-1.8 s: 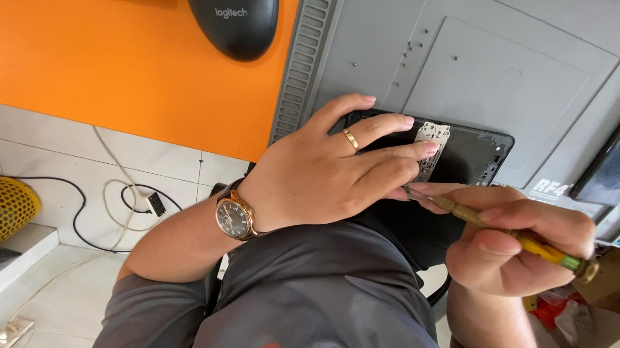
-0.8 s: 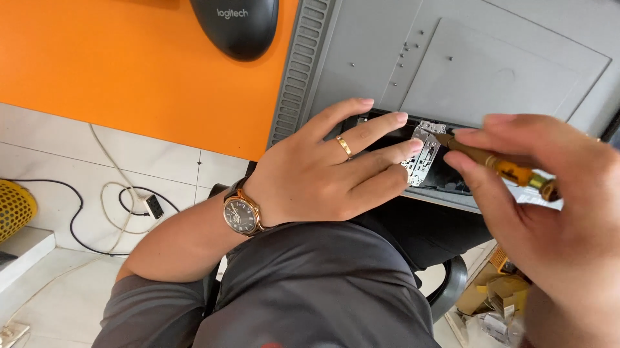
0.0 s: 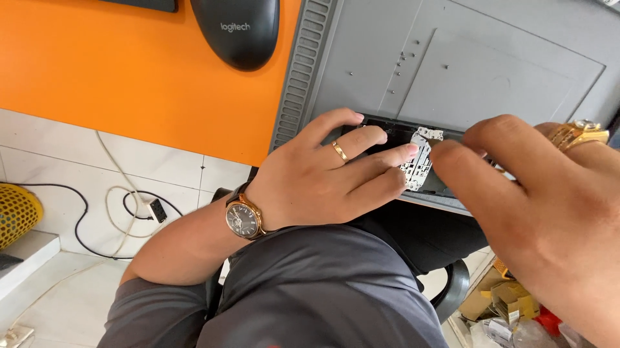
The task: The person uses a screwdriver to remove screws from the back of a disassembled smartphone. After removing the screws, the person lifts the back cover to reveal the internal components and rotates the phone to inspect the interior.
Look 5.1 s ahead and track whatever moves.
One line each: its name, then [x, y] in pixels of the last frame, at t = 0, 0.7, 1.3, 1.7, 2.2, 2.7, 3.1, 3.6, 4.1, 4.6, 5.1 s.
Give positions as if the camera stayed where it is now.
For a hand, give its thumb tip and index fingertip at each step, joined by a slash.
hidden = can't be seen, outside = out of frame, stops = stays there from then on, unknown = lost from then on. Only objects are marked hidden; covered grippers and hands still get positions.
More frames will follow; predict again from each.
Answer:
gold and yellow precision screwdriver: [465, 151] [453, 148] [518, 155] [498, 99] [512, 114] [525, 157] [526, 155] [523, 155] [524, 156] [521, 158] [506, 150]
left hand: [399, 168]/[385, 174] [399, 169]/[383, 174] [392, 169]/[378, 184] [412, 173]/[410, 135] [408, 161]/[408, 141] [412, 165]/[410, 141] [424, 176]/[427, 137] [423, 173]/[434, 136] [423, 176]/[431, 132] [426, 175]/[424, 135] [416, 171]/[406, 144]
right hand: [516, 147]/[449, 153] [461, 142]/[502, 171] [480, 152]/[495, 131] [488, 93]/[498, 80] [503, 99]/[503, 99] [517, 150]/[518, 143] [514, 145]/[523, 138] [512, 144]/[521, 137] [511, 145]/[520, 138] [511, 149]/[520, 139] [469, 151]/[490, 140]

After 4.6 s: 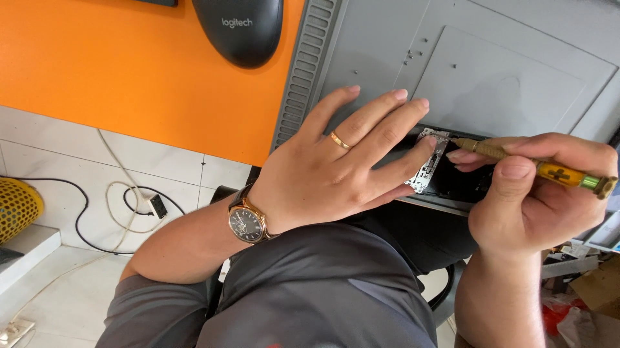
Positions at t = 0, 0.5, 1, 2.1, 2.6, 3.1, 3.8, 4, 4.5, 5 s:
gold and yellow precision screwdriver: [525, 165] [509, 156] [490, 150] [580, 83] [567, 84] [543, 146] [525, 143] [531, 147] [510, 176] [515, 182]
left hand: [427, 179]/[426, 139] [417, 176]/[407, 148] [410, 170]/[405, 151] [426, 191]/[439, 130] [427, 185]/[415, 142] [422, 184]/[408, 146] [422, 181]/[406, 145] [421, 175]/[399, 147] [397, 143]/[395, 164] [401, 144]/[392, 166]
right hand: [515, 156]/[525, 145] [472, 156]/[493, 144] [456, 148]/[542, 178] [612, 91]/[585, 76] [562, 71]/[560, 67] [531, 130]/[528, 130] [509, 132]/[521, 127] [517, 136]/[525, 129] [500, 173]/[503, 155] [499, 179]/[503, 160]

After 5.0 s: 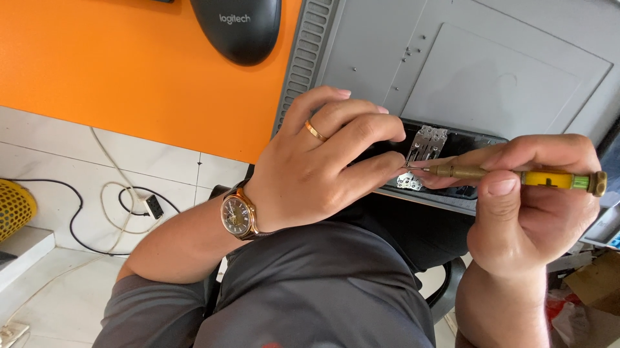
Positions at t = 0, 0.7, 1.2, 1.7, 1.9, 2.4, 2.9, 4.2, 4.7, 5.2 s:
gold and yellow precision screwdriver: [512, 177] [503, 180] [545, 182] [506, 180] [497, 180] [476, 178] [445, 165] [468, 171] [521, 96] [497, 75]
left hand: [399, 140]/[390, 163] [398, 142]/[385, 162] [414, 166]/[400, 140] [415, 167]/[400, 140] [414, 163]/[398, 142] [407, 170]/[400, 155] [401, 157]/[392, 154] [402, 164]/[388, 155] [400, 193]/[374, 179] [395, 219]/[379, 187]
right hand: [497, 174]/[499, 156] [485, 174]/[491, 158] [550, 177]/[543, 163] [486, 168]/[498, 161] [469, 169]/[490, 164] [471, 167]/[461, 150] [475, 168]/[452, 170] [445, 169]/[520, 215] [481, 84]/[504, 83] [476, 62]/[488, 63]

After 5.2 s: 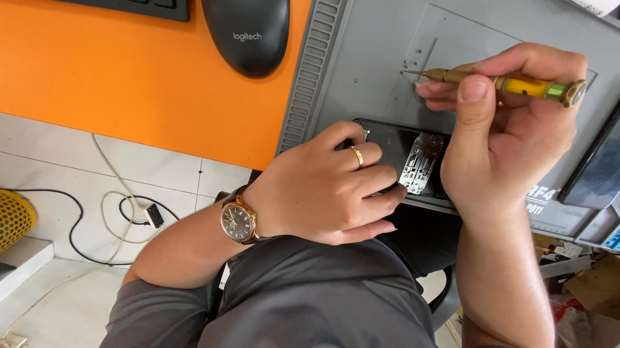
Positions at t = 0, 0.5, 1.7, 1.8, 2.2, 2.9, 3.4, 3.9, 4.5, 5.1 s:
gold and yellow precision screwdriver: [494, 83] [528, 163] [487, 206] [485, 209] [460, 223] [442, 212] [434, 211] [547, 130] [489, 107] [520, 179]
left hand: [400, 220]/[385, 190] [401, 217]/[381, 189] [404, 211]/[375, 188] [404, 209]/[373, 187] [403, 213]/[372, 190] [400, 216]/[371, 190] [399, 217]/[370, 190] [399, 212]/[397, 182] [401, 214]/[389, 185] [404, 211]/[379, 186]
right hand: [474, 72]/[485, 73] [512, 153]/[521, 148] [473, 202]/[484, 193] [469, 205]/[480, 195] [451, 218]/[462, 202] [435, 218]/[470, 230] [430, 214]/[468, 242] [527, 126]/[536, 116] [470, 95]/[455, 109] [512, 171]/[515, 164]

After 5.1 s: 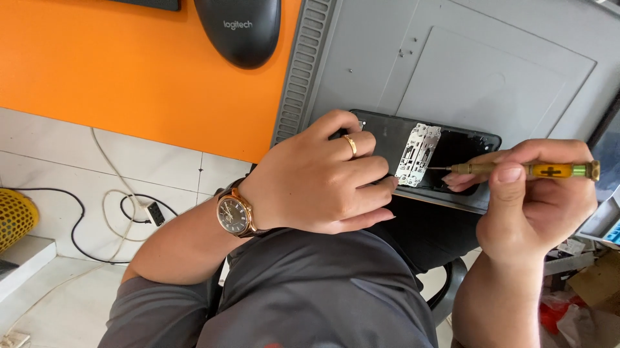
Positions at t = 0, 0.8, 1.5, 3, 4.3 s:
gold and yellow precision screwdriver: [515, 170] [506, 174] [447, 193] [527, 68] [528, 161]
right hand: [507, 162]/[512, 155] [492, 163]/[502, 160] [498, 187]/[463, 208] [503, 51]/[511, 56] [512, 147]/[519, 139]

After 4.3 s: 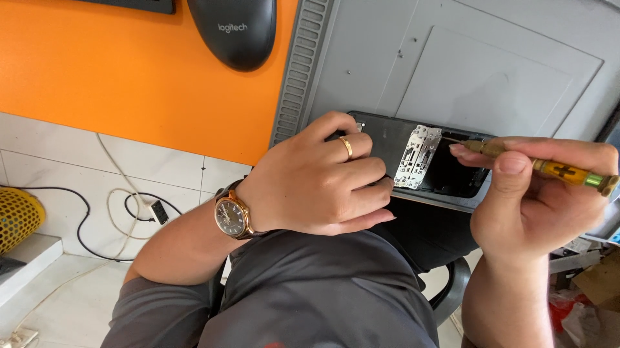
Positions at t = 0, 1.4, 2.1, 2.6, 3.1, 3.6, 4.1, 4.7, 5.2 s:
gold and yellow precision screwdriver: [531, 163] [492, 151] [473, 142] [441, 69] [455, 78] [502, 108] [536, 154] [525, 152] [518, 159]
left hand: [400, 204]/[367, 183] [395, 210]/[369, 182] [397, 209]/[373, 182] [399, 209]/[370, 182] [398, 207]/[368, 186] [401, 207]/[373, 183] [416, 185]/[404, 146] [428, 206]/[425, 134] [429, 205]/[421, 133]
right hand: [515, 150]/[523, 140] [460, 181]/[505, 135] [478, 151]/[492, 147] [415, 68]/[431, 58] [431, 76]/[440, 68] [480, 105]/[484, 95] [522, 145]/[531, 140] [508, 142]/[516, 137] [498, 149]/[508, 144]

